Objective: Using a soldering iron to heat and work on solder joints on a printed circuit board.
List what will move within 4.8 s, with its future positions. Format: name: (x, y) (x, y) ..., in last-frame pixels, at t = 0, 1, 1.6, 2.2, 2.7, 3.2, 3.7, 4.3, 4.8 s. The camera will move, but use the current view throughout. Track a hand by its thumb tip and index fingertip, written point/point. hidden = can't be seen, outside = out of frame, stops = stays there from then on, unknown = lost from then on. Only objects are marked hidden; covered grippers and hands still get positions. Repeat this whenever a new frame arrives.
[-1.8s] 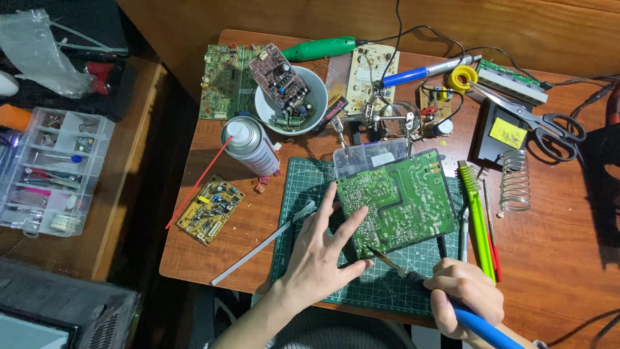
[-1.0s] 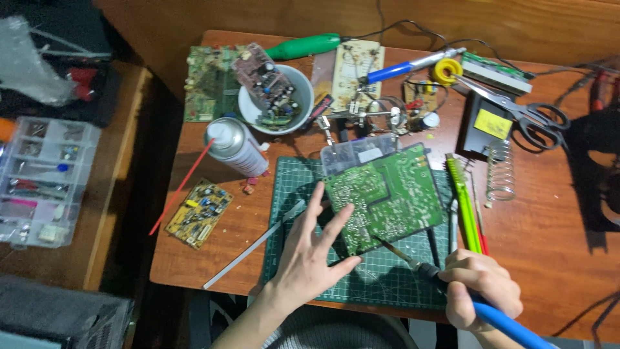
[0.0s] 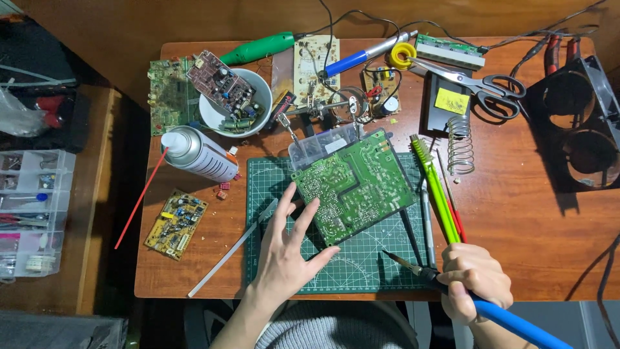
blue-handled soldering iron: (479, 304) (448, 300) (442, 295) (483, 294) (474, 291) (449, 248) (443, 269) (440, 298) (427, 286)
left hand: (337, 250)/(315, 201) (332, 244)/(314, 214) (306, 237)/(306, 224) (288, 259)/(295, 269) (294, 296)/(286, 286) (290, 246)/(301, 245) (303, 238)/(311, 233) (321, 241)/(317, 240) (329, 241)/(316, 244)
right hand: (455, 283)/(442, 288) (426, 276)/(418, 288) (416, 270)/(410, 280) (467, 269)/(452, 267) (458, 265)/(442, 260) (426, 246)/(434, 225) (418, 268)/(424, 240) (426, 288)/(420, 268) (409, 270)/(404, 265)

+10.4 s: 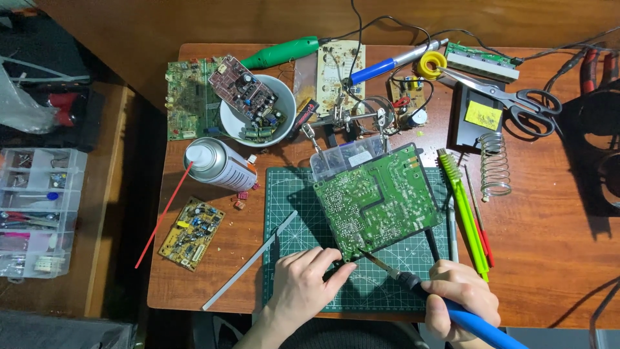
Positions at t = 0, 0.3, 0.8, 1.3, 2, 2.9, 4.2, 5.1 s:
blue-handled soldering iron: (449, 307) (448, 307) (455, 307) (492, 322) (491, 326) (462, 316) (488, 314) (470, 307)
left hand: (356, 264)/(339, 261) (356, 264)/(339, 261) (357, 265)/(338, 262) (357, 266)/(339, 261) (357, 265)/(339, 263) (356, 264)/(338, 259) (347, 258)/(334, 224) (347, 262)/(338, 235)
right hand: (432, 292)/(425, 287) (432, 293)/(425, 287) (440, 293)/(432, 284) (483, 304)/(470, 296) (477, 308)/(461, 304) (444, 300)/(434, 297) (477, 296)/(467, 285) (453, 287)/(447, 278)

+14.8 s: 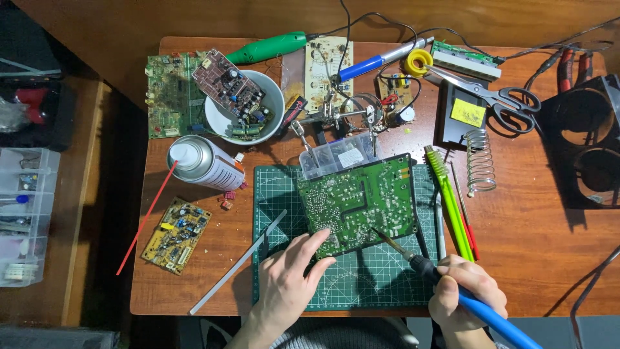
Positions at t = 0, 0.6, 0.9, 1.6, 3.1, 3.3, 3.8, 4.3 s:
blue-handled soldering iron: (461, 296) (465, 299) (467, 300) (461, 295) (447, 297) (443, 295) (443, 295) (442, 300)
right hand: (449, 280)/(443, 268) (456, 282)/(449, 272) (458, 284)/(451, 276) (448, 280)/(443, 270) (427, 278)/(424, 270) (424, 277)/(420, 270) (427, 276)/(422, 271) (425, 283)/(422, 275)

